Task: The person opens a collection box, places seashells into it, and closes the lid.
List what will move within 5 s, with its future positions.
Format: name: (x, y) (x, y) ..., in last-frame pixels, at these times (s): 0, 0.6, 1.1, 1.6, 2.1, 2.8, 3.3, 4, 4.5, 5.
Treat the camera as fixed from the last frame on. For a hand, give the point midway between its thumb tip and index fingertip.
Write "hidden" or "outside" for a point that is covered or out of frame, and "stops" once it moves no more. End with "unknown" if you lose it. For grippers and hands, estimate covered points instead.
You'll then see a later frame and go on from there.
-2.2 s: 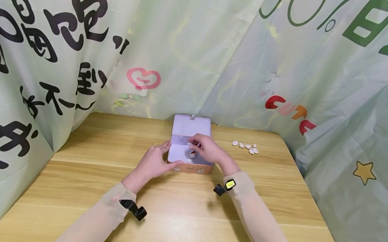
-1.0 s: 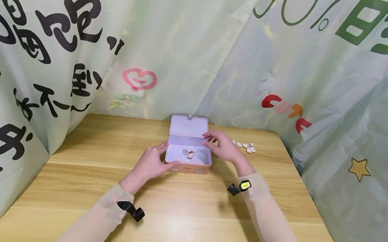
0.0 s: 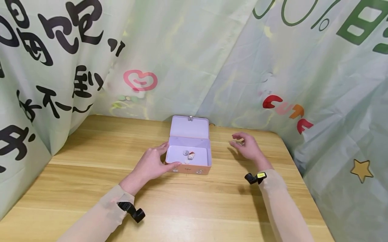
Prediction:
white seashell: hidden (234, 143) (234, 143) (233, 141) (227, 140) (209, 140) (195, 144) (183, 148) (183, 155) (183, 155)
right hand: (235, 139) (235, 143) (236, 143) (235, 141) (228, 140) (210, 142) (195, 146) (184, 152) (187, 149) (203, 144)

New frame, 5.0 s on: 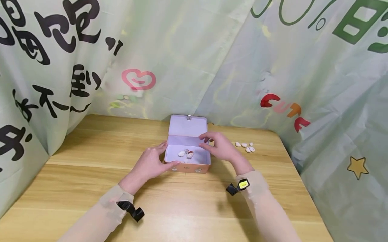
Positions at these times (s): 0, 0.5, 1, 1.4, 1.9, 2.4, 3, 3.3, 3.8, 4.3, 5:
white seashell: (252, 149) hidden hidden hidden hidden (252, 150) (254, 149) (251, 146) (241, 142) (228, 140) (210, 140)
right hand: (202, 143) (224, 140) (240, 142) (247, 143) (251, 148) (253, 151) (254, 151) (252, 148) (241, 143) (227, 143) (208, 143)

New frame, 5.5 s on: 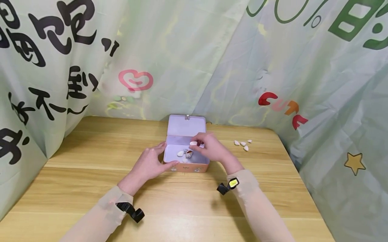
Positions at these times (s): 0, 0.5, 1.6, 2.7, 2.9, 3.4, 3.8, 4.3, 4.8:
white seashell: (193, 143) (184, 149) hidden hidden hidden hidden hidden hidden hidden
white seashell: (246, 148) (246, 148) (246, 148) hidden hidden (246, 148) (246, 148) (248, 146) (240, 143)
right hand: (193, 146) (184, 153) (205, 141) (244, 142) (248, 143) (250, 149) (249, 149) (250, 147) (242, 143)

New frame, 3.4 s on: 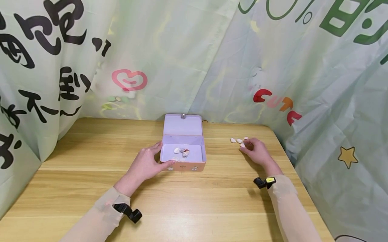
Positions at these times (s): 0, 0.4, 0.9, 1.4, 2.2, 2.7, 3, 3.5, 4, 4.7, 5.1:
white seashell: (243, 145) (242, 145) (244, 144) (236, 140) (216, 137) (199, 137) (190, 140) (179, 145) (176, 155) stops
right hand: (246, 146) (245, 146) (246, 144) (237, 141) (216, 138) (200, 138) (190, 141) (180, 147) (177, 150) (196, 141) (213, 136)

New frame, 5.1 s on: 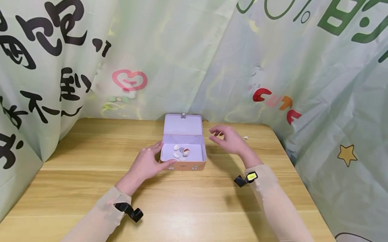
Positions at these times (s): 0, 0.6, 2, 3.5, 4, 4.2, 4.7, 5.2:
white seashell: hidden hidden (232, 140) (209, 135) (194, 140) (191, 142) (184, 147) (179, 155)
right hand: (213, 135) (230, 134) (234, 139) (209, 136) (193, 142) (190, 144) (184, 150) (183, 149)

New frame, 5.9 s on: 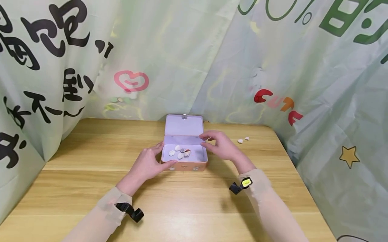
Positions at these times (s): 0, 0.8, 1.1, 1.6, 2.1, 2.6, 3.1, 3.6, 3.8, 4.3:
white seashell: (240, 141) hidden hidden (240, 141) (240, 141) (237, 139) (226, 134) (213, 135) (208, 137) (196, 143)
right hand: (203, 141) (237, 138) (242, 139) (244, 140) (243, 140) (238, 140) (226, 135) (213, 137) (207, 139) (196, 145)

